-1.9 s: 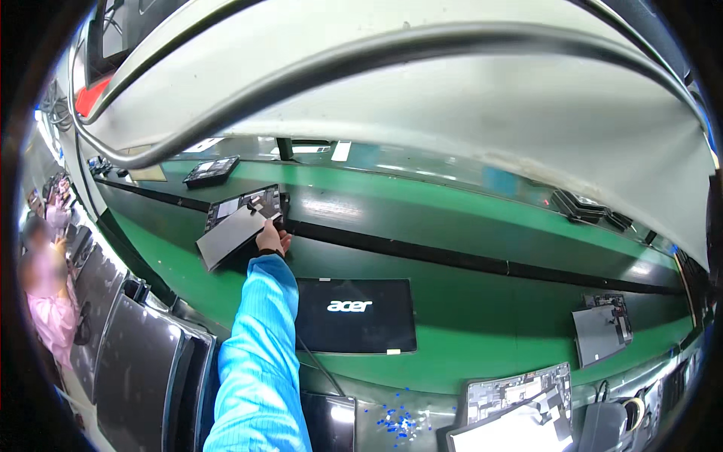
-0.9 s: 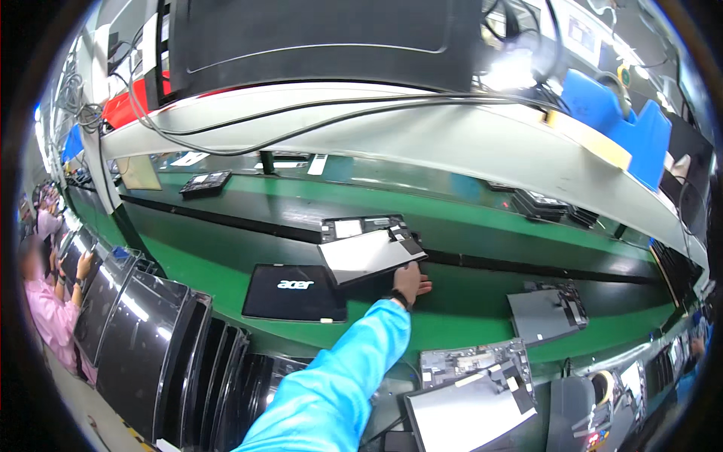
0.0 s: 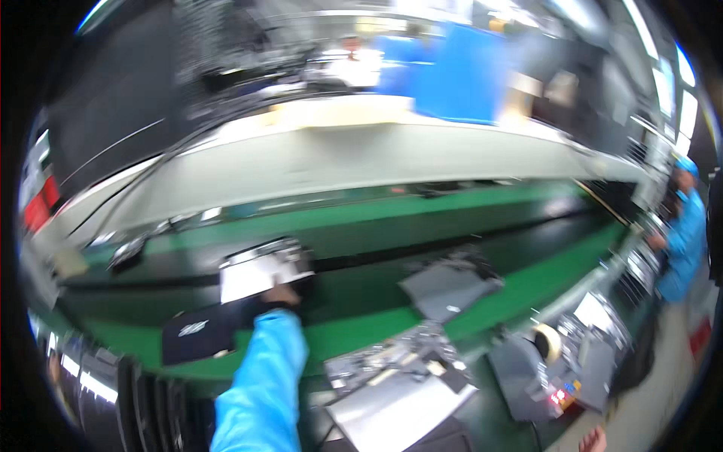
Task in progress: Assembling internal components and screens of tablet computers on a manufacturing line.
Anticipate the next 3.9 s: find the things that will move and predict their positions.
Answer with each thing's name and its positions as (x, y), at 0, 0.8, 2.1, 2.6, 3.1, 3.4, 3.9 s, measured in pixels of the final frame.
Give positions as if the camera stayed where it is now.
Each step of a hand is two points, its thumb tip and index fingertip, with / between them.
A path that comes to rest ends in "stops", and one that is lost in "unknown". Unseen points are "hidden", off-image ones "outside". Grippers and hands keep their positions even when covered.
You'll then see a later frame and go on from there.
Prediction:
open tablet with loose silver-backed screen: (263, 271) (445, 324) (592, 345) (587, 342) (624, 337) stops
open tablet with loose silver-backed screen: (450, 285) hidden (398, 285) (397, 281) (395, 249) (510, 325) (602, 361)
left hand: (288, 291)/(277, 283) (426, 360)/(427, 345) (367, 282)/(361, 292) (370, 287)/(367, 288) (339, 284)/(351, 270) (475, 324)/(467, 322) (570, 327)/(554, 315)
right hand: (600, 428)/(596, 427) (587, 420)/(580, 399) (601, 376)/(600, 401) (604, 378)/(598, 400) (625, 381)/(619, 392) (619, 370)/(606, 358) (630, 376)/(627, 371)

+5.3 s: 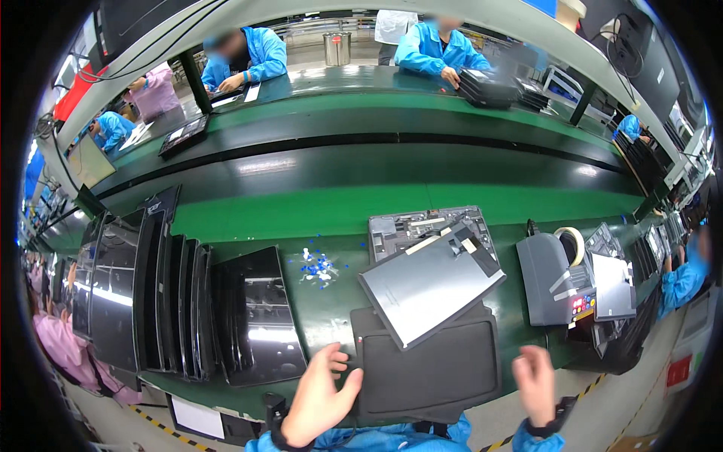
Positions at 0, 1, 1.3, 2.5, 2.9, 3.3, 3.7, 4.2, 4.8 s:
tablet with glossy black, silver-backed screen: (430, 282) (427, 306) (425, 303) (381, 229) (401, 181) (431, 179) (453, 209) (449, 240) (434, 242)
left hand: (361, 377)/(339, 350) (365, 365)/(379, 334) (366, 345)/(391, 316) (333, 232)/(340, 227) (375, 165)/(382, 168) (424, 169)/(427, 175) (434, 169)/(428, 175) (463, 189)/(448, 194) (379, 262)/(365, 270)
right hand: (527, 361)/(533, 352) (514, 327)/(516, 305) (493, 300)/(484, 272) (465, 236)/(460, 247) (466, 220)/(457, 224) (477, 218)/(472, 224) (519, 202)/(522, 198) (500, 206)/(506, 215) (484, 212)/(495, 218)

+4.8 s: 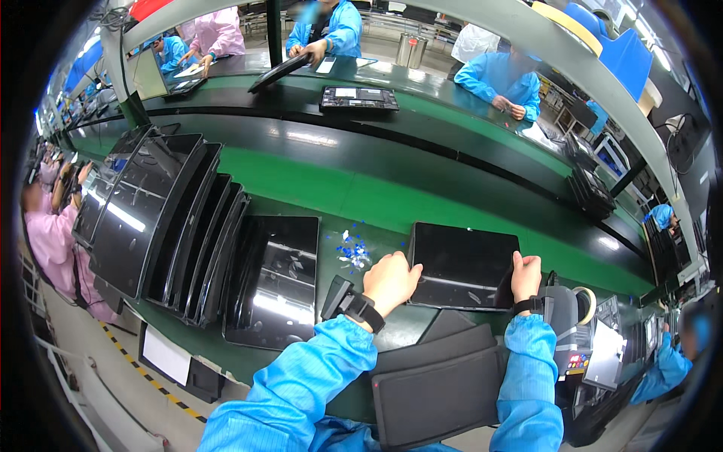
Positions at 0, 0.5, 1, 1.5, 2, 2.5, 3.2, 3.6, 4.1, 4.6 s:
tablet with glossy black, silver-backed screen: (464, 267) (461, 269) (483, 257) (572, 237) (593, 251) (596, 268) (471, 272) (466, 270) (461, 271) (470, 263)
left hand: (416, 267)/(400, 271) (418, 269)/(402, 274) (422, 261)/(412, 264) (474, 340)/(469, 334) (453, 343)/(449, 341) (451, 338)/(443, 333) (423, 293)/(412, 290) (417, 290)/(403, 293) (417, 289)/(402, 285) (408, 263)/(404, 267)
right hand: (518, 253)/(526, 262) (515, 257)/(526, 268) (526, 256)/(523, 265) (576, 253)/(573, 265) (595, 238)/(595, 252) (582, 269)/(582, 283) (528, 261)/(537, 268) (519, 260)/(528, 268) (507, 269)/(516, 286) (539, 270)/(531, 287)

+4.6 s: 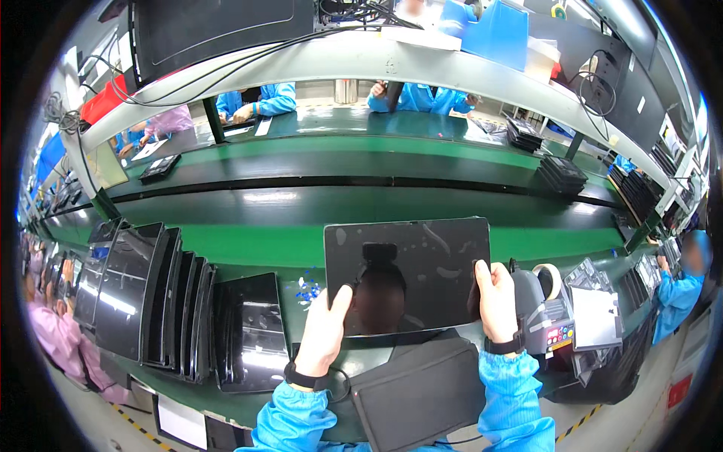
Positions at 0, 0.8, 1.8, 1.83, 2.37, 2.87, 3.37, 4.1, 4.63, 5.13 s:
tablet with glossy black, silver-backed screen: (407, 277) (403, 345) (280, 342) (278, 343) (330, 371) (391, 400) (352, 260) (384, 335) (414, 344) (430, 343)
black tray with dark foam pads: (416, 393) (416, 393) (421, 392) (420, 392) (431, 392) (463, 387) (422, 302) (456, 331) hidden hidden
left hand: (348, 292)/(350, 296) (329, 348)/(332, 339) (225, 333)/(237, 331) (220, 335)/(232, 332) (290, 350)/(299, 352) (355, 384)/(363, 385) (345, 220)/(343, 228) (342, 312)/(347, 315) (381, 325)/(387, 318) (421, 284)/(419, 271)
right hand: (479, 263)/(479, 281) (483, 281)/(474, 284) (486, 404)/(498, 404) (482, 402)/(494, 402) (471, 382)/(475, 386) (460, 399)/(452, 392) (427, 312)/(424, 305) (469, 330)/(462, 321) (478, 323)/(465, 319) (460, 341)/(455, 345)

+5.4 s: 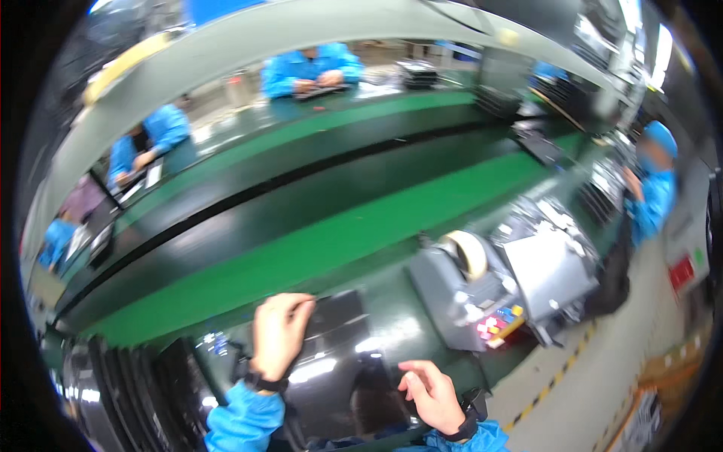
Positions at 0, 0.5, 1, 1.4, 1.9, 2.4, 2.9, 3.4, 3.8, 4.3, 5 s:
tablet with glossy black, silver-backed screen: (339, 371) (326, 376) (339, 374) (348, 376) (348, 370) (364, 343) (299, 368) (375, 414) (364, 432) (349, 431) (266, 262)
small piece of cream tape: hidden (475, 341) (368, 319) (384, 311) (377, 304) (378, 349) (379, 400) hidden hidden hidden (329, 300)
small piece of cream tape: hidden hidden (492, 343) (492, 343) (492, 343) (492, 343) (492, 343) (544, 350) outside outside (192, 229)
left hand: (308, 304)/(306, 300) (286, 304)/(288, 306) (282, 307)/(283, 312) (305, 310)/(295, 295) (312, 307)/(296, 283) (270, 326)/(246, 303) (202, 399)/(189, 376) (290, 431)/(277, 407) (286, 448)/(271, 419) (279, 442)/(266, 417) (178, 244)/(178, 230)
right hand: (408, 376)/(403, 368) (493, 338)/(485, 341) (367, 312)/(377, 317) (371, 313)/(387, 309) (362, 318)/(369, 316) (387, 292)/(381, 315) (426, 388)/(416, 396) (549, 341)/(544, 352) (307, 444)/(323, 428) (301, 440)/(299, 429) (462, 396)/(452, 393)

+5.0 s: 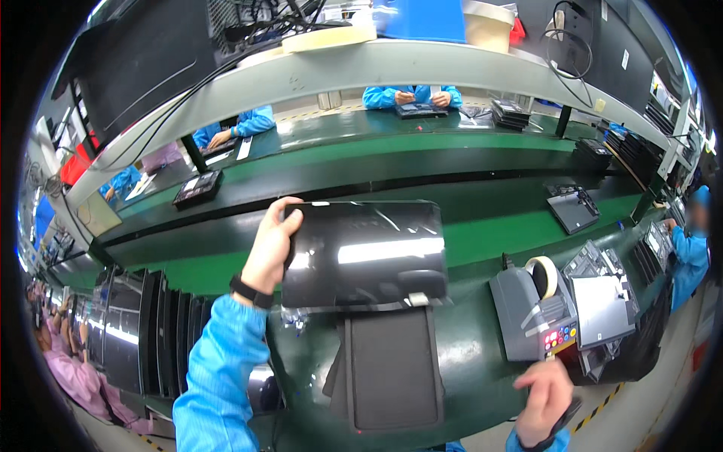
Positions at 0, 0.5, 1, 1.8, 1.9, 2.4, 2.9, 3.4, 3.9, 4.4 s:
open tablet with loose silver-backed screen: (600, 301) (600, 301) (600, 301) (592, 300) (598, 297) (593, 296) (393, 387) (407, 377) (391, 385) (389, 383)
tablet with glossy black, silver-backed screen: (364, 254) (325, 236) (294, 234) stops
small piece of cream tape: (418, 299) (360, 251) (322, 249) stops
left hand: (301, 213)/(302, 201) (298, 218)/(302, 215) (290, 193)/(288, 183) (577, 267)/(561, 265) (581, 263)/(565, 264) (530, 263)/(523, 257) (343, 412)/(321, 406) (369, 404)/(366, 399) (362, 403)/(376, 402) (363, 404)/(377, 409)
right hand: (533, 380)/(523, 381) (480, 402)/(478, 405) (617, 363)/(614, 366) (611, 327)/(605, 344) (615, 325)/(609, 339) (628, 319)/(626, 321) (465, 345)/(466, 342) (479, 338)/(480, 339) (475, 338)/(471, 340) (474, 341)/(470, 343)

